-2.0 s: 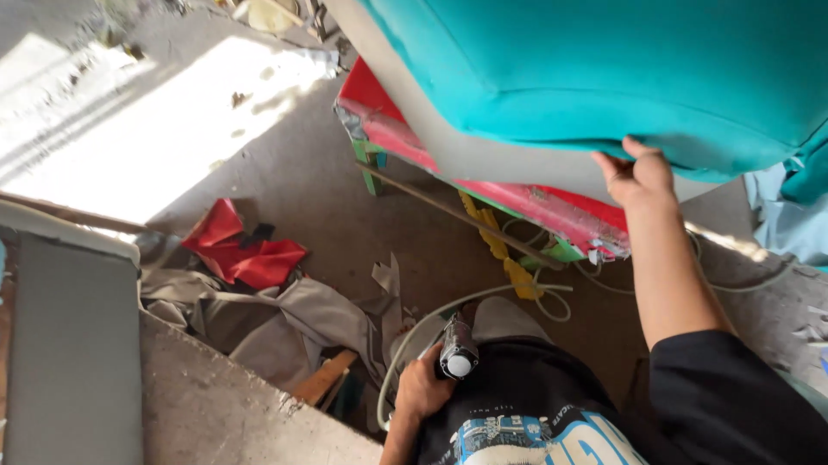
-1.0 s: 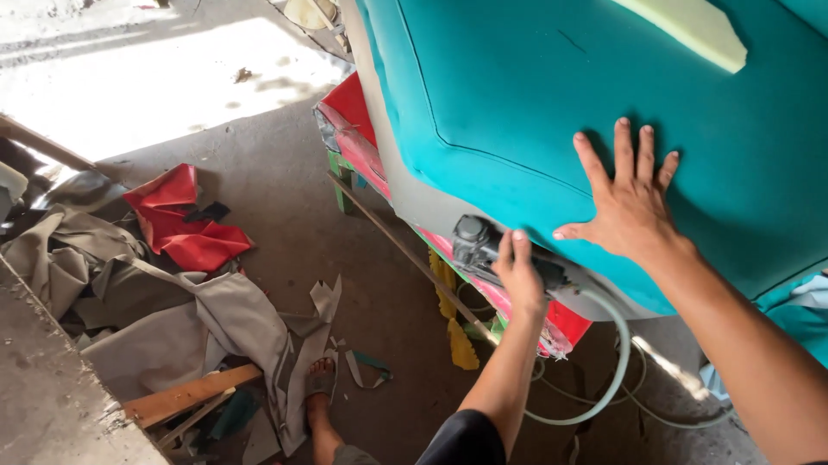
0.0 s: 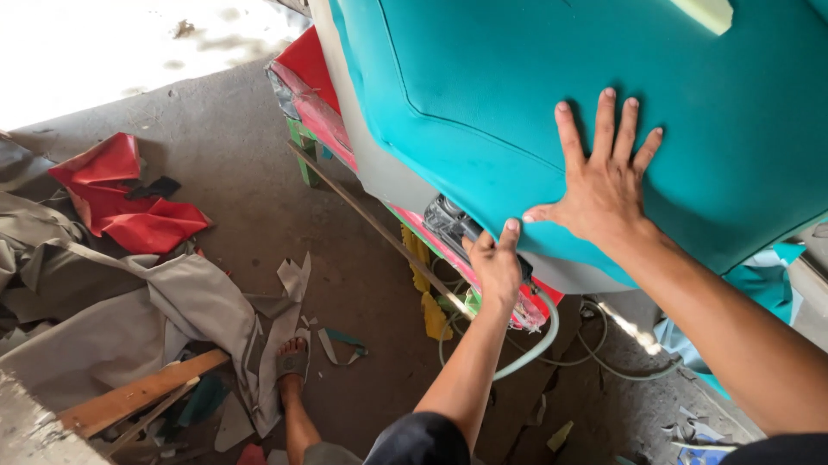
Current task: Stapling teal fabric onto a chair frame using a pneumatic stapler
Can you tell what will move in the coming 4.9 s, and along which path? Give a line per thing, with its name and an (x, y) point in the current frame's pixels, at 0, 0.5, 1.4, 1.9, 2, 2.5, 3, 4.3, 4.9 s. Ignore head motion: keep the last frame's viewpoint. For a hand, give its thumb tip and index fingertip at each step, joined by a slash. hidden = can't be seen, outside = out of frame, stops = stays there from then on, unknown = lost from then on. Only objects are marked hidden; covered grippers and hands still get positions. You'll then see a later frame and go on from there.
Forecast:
dark pneumatic staple gun: (459, 230) (461, 219) (460, 216) (459, 215) (458, 215) (462, 270) (487, 270) (504, 239) (519, 257)
left hand: (515, 224)/(514, 239) (517, 202)/(509, 237) (517, 199)/(512, 221) (517, 196)/(518, 211) (517, 193)/(520, 211) (478, 310)/(454, 279) (483, 307)/(484, 280) (506, 267)/(494, 233) (525, 283)/(508, 245)
right hand: (535, 222)/(562, 106) (519, 210)/(569, 109) (524, 201)/(563, 113) (520, 197)/(568, 111) (520, 195)/(568, 112) (521, 192)/(565, 115) (524, 192)/(568, 112) (551, 219)/(575, 128) (546, 204)/(603, 127)

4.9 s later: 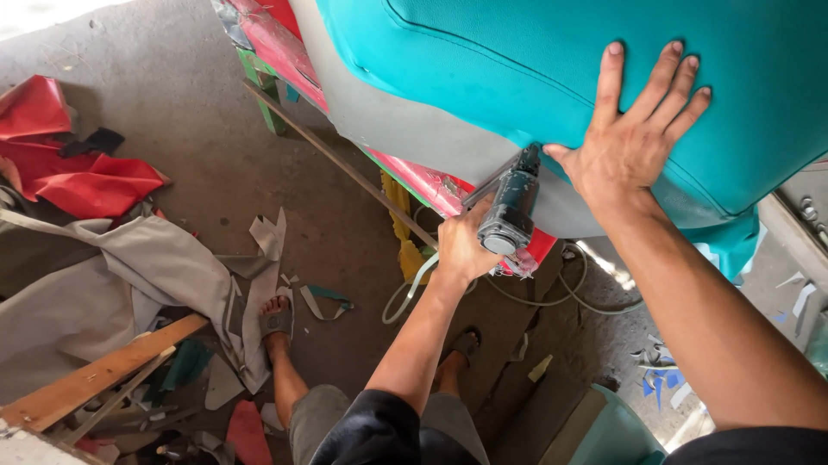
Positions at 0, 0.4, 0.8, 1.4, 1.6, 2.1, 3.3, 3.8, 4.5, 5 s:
dark pneumatic staple gun: (510, 207) (515, 200) (513, 193) (537, 219) (540, 219) (542, 214) (565, 227) (584, 245) (588, 235) (477, 285)
left hand: (516, 235)/(498, 193) (513, 229)/(501, 192) (508, 225)/(500, 185) (531, 255)/(521, 203) (536, 252)/(524, 202) (534, 244)/(523, 201) (554, 253)/(548, 215) (572, 271)/(566, 233) (563, 271)/(572, 226) (463, 319)/(475, 283)
right hand: (542, 145)/(619, 43) (540, 143)/(619, 42) (580, 176)/(651, 77) (570, 164)/(659, 81) (569, 164)/(658, 81) (589, 185)/(656, 88) (634, 208)/(679, 99) (633, 195)/(676, 99) (644, 205)/(685, 89) (504, 117)/outside

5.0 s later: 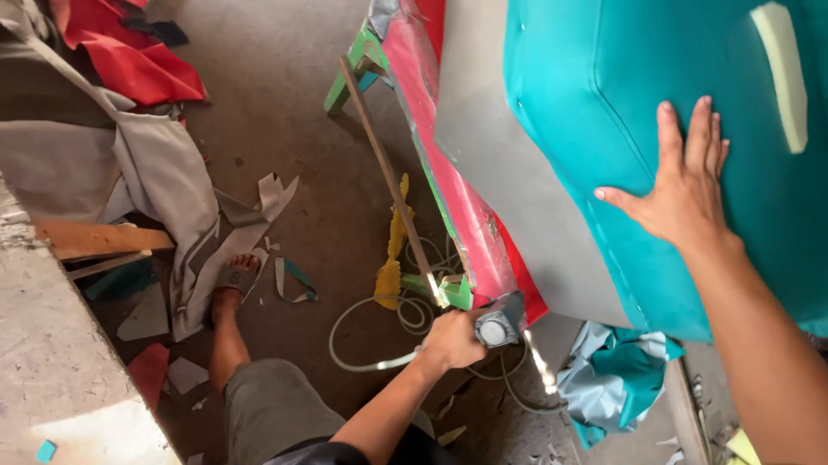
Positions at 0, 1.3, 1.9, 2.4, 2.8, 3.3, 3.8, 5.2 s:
dark pneumatic staple gun: (498, 322) (337, 288) (354, 264) (459, 155) (495, 176) (497, 177) (496, 177) (461, 211)
left hand: (476, 346)/(493, 320) (347, 314)/(338, 315) (377, 293)/(339, 248) (499, 173)/(500, 167) (547, 175)/(530, 153) (541, 150)/(530, 158) (552, 157)/(544, 176) (465, 254)/(447, 210)
right hand: (601, 199)/(669, 105) (561, 169)/(547, 163) (542, 160)/(528, 177) (575, 185)/(656, 84) (572, 175)/(658, 80) (579, 183)/(647, 78) (575, 182)/(653, 77) (560, 165)/(654, 88)

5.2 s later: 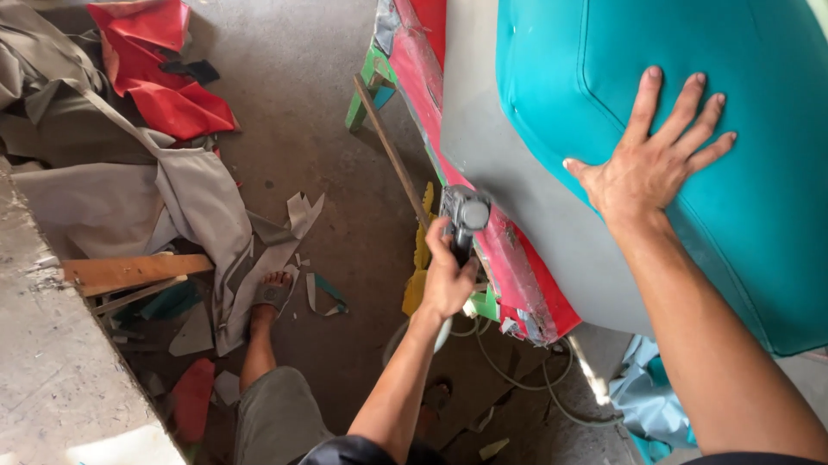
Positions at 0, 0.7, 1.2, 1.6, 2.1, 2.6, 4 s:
dark pneumatic staple gun: (463, 220) (519, 211) (529, 210) (525, 204) (547, 224) (549, 222) (483, 193)
left hand: (471, 263)/(448, 219) (513, 238)/(509, 200) (525, 236)/(518, 198) (524, 229)/(517, 195) (537, 252)/(537, 217) (543, 248)/(538, 219) (479, 223)/(479, 182)
right hand: (565, 163)/(658, 70) (562, 163)/(658, 70) (563, 163)/(656, 72) (590, 192)/(655, 90) (597, 180)/(664, 89) (601, 189)/(661, 91) (546, 129)/(602, 30)

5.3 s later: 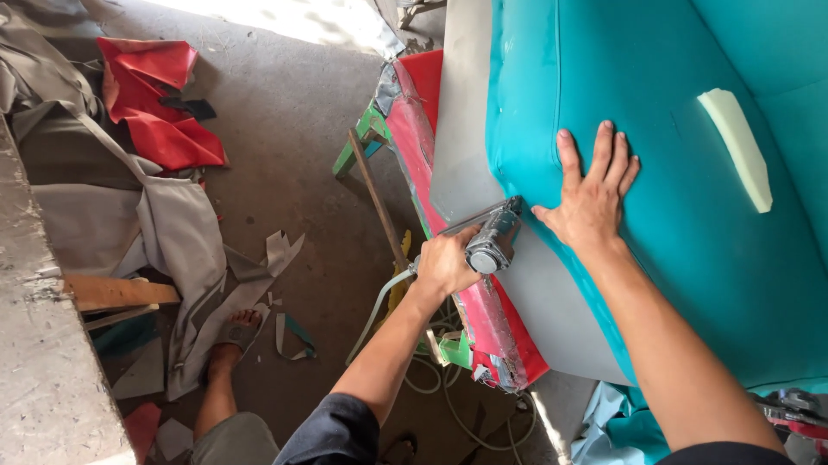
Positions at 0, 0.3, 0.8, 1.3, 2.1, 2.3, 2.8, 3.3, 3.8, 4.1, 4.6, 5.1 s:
dark pneumatic staple gun: (492, 238) (494, 238) (459, 251) (385, 233) (364, 101) (356, 54) (356, 42) (346, 31) outside outside (306, 8) (286, 29)
left hand: (485, 262)/(483, 233) (490, 261)/(485, 235) (448, 275)/(455, 242) (375, 262)/(383, 248) (359, 126)/(341, 122) (346, 79)/(331, 71) (350, 61)/(358, 62) (339, 51)/(350, 51) (312, 14)/(321, 12) (311, 11)/(324, 13) (301, 32)/(311, 32) (282, 54)/(288, 56)
right hand: (544, 209)/(564, 130) (544, 209)/(564, 131) (538, 208)/(562, 130) (522, 182)/(567, 135) (484, 219)/(484, 215) (489, 202)/(494, 202) (481, 192)/(480, 194) (469, 170)/(475, 171) (477, 173)/(478, 176) (477, 170)/(473, 176) (478, 174)/(479, 179) (484, 161)/(473, 170)

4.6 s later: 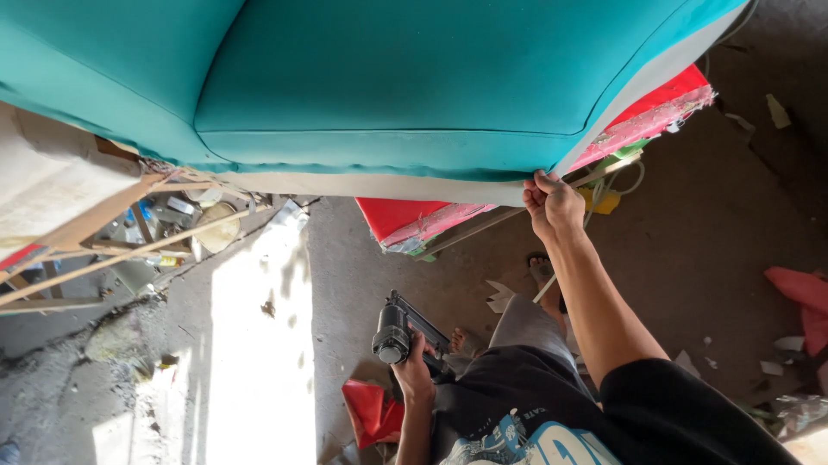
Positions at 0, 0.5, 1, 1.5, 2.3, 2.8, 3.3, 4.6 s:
dark pneumatic staple gun: (397, 332) (416, 345) (432, 354) (477, 286) (522, 232) (518, 225) (518, 226) (465, 306)
left hand: (420, 334)/(412, 325) (439, 346)/(436, 341) (453, 357)/(457, 373) (503, 299)/(494, 296) (528, 251)/(520, 232) (524, 247)/(516, 230) (527, 246)/(517, 224) (477, 320)/(473, 318)
right hand: (536, 174)/(542, 174) (533, 174)/(534, 180) (533, 176)/(534, 188) (536, 173)/(551, 182) (538, 170)/(563, 181) (537, 171)/(564, 179) (545, 174)/(564, 175) (543, 171)/(559, 175)

